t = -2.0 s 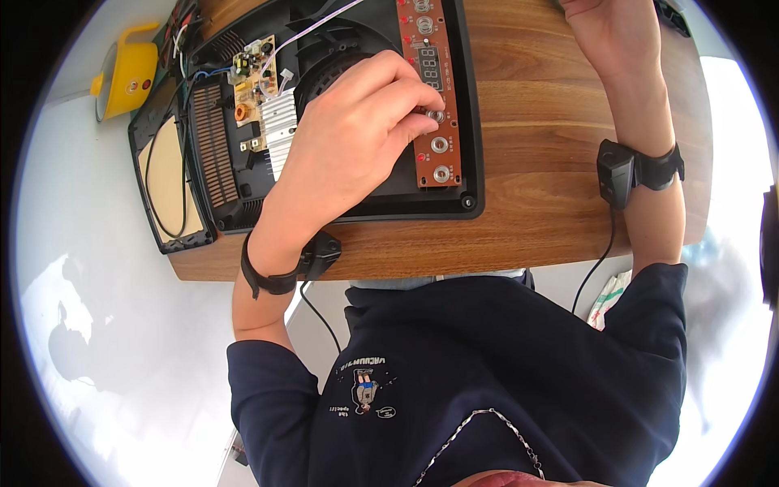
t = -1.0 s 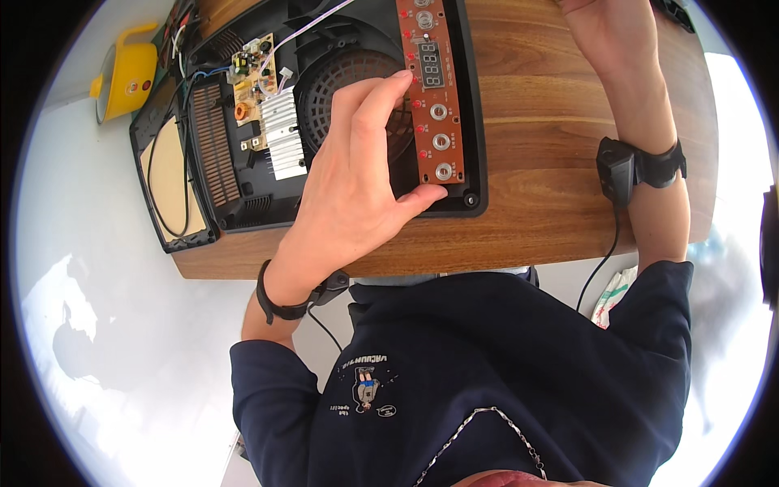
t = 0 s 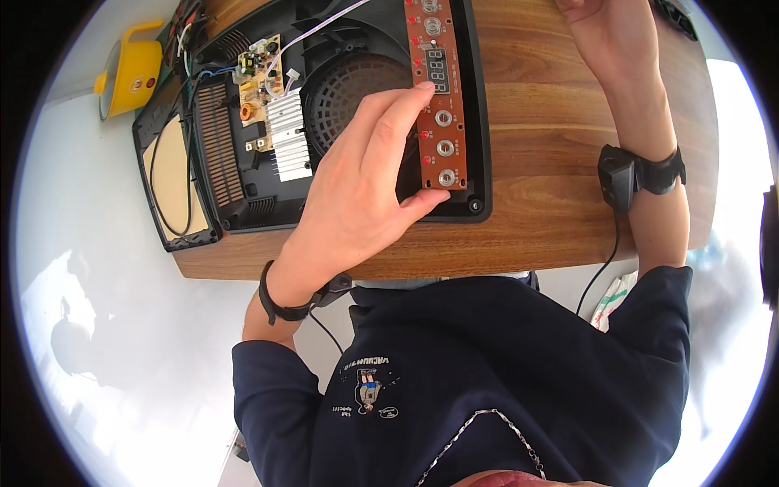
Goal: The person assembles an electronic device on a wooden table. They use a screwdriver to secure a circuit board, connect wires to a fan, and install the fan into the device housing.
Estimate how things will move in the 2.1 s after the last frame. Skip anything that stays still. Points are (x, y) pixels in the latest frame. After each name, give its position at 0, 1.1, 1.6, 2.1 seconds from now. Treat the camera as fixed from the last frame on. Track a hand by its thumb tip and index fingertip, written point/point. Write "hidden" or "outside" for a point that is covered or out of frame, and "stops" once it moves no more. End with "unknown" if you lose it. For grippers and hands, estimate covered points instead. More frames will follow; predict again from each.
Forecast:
stars-and-stripes screwdriver: hidden hidden (469, 13) (560, 1)
small silver screw: hidden hidden (452, 19) (466, 52)

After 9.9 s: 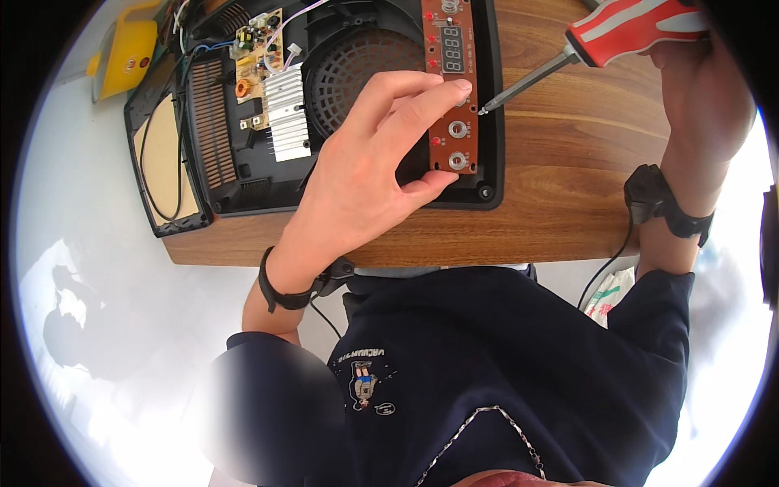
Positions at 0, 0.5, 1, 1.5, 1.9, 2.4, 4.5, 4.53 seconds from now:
stars-and-stripes screwdriver: (596, 40) (575, 44) (581, 63) (525, 100) (461, 106) (469, 105) (572, 82) (562, 85)
small silver screw: (482, 112) (472, 108) (463, 111) hidden hidden hidden hidden hidden
left hand: (436, 175)/(466, 92) (436, 174)/(467, 99) (436, 172)/(469, 101) (443, 158)/(462, 102) (448, 160)/(455, 81) (447, 163)/(451, 78) (460, 154)/(456, 70) (460, 154)/(457, 70)

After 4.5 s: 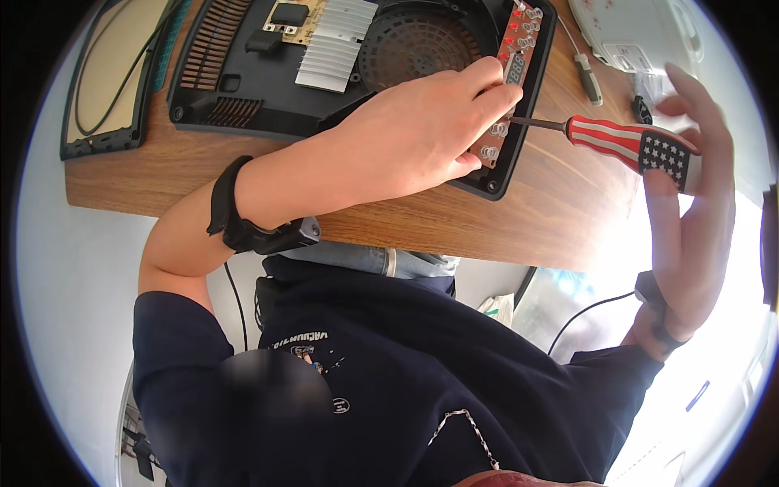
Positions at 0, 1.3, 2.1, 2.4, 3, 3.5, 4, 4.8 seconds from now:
stars-and-stripes screwdriver: (609, 140) (616, 128) (624, 128) (678, 129) (607, 60) (588, 69) (575, 69) (576, 116)
left hand: (472, 155)/(517, 92) (469, 155)/(517, 94) (461, 160)/(517, 93) (460, 163)/(520, 102) (460, 161)/(516, 107) (458, 165)/(513, 107) (456, 174)/(516, 107) (349, 183)/(380, 123)
right hand: (650, 153)/(662, 84) (663, 146)/(666, 76) (644, 150)/(676, 84) (734, 165)/(737, 125) (667, 90)/(662, 69) (644, 96)/(631, 68) (628, 93)/(610, 66) (617, 94)/(601, 70)

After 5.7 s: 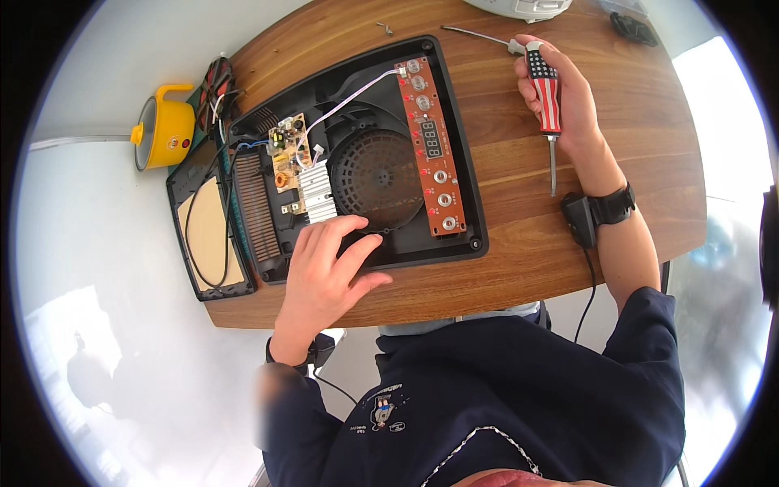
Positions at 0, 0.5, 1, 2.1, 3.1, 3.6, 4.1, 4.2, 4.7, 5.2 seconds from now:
stars-and-stripes screwdriver: (548, 105) (545, 109) (543, 109) (521, 136) (510, 143) (505, 142) (487, 122) (490, 107) (491, 101) (486, 118)
left hand: (378, 277)/(373, 240) (373, 275)/(373, 245) (369, 270)/(372, 256) (382, 249)/(384, 242) (282, 219)/(262, 190) (250, 187)/(231, 178) (258, 178)/(248, 173) (262, 177)/(250, 172) (263, 178)/(251, 174) (256, 178)/(250, 173)
right hand: (545, 48)/(514, 40) (538, 50)/(509, 40) (535, 50)/(507, 41) (524, 62)/(497, 53) (515, 69)/(489, 63) (499, 80)/(490, 65) (495, 94)/(493, 54) (499, 93)/(497, 55) (493, 90)/(495, 52) (484, 105)/(485, 60)

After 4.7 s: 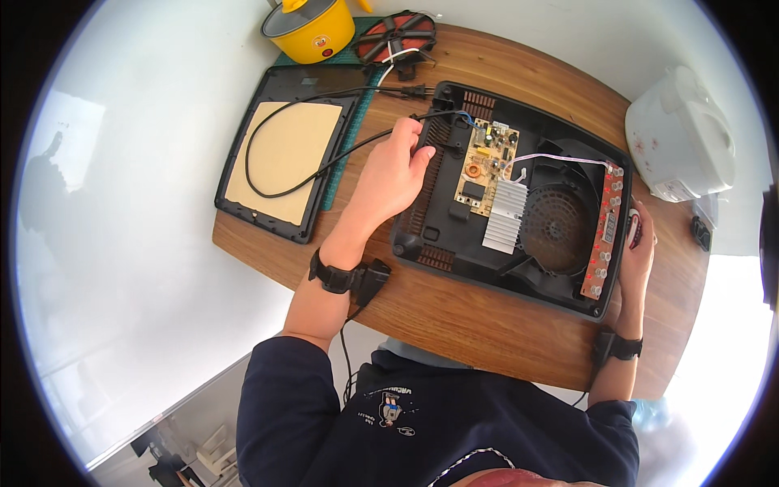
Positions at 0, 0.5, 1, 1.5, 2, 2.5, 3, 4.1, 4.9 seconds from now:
stars-and-stripes screwdriver: (634, 236) (629, 246) (623, 257) stops
round copper induction coil: (396, 39) (396, 39) (396, 39) (396, 39) (396, 39) (403, 38) (392, 38) (372, 24) (384, 121)
left hand: (430, 149)/(419, 134) (425, 143)/(417, 132) (420, 141)/(414, 130) (411, 135)/(409, 132) (393, 98)/(387, 89) (414, 49)/(400, 36) (421, 48)/(402, 30) (365, 39)/(371, 17) (371, 161)/(391, 127)
right hand: (621, 224)/(636, 200) (610, 229)/(629, 201) (612, 228)/(627, 201) (606, 236)/(627, 202) (623, 235)/(628, 206) (631, 221)/(627, 207) stops

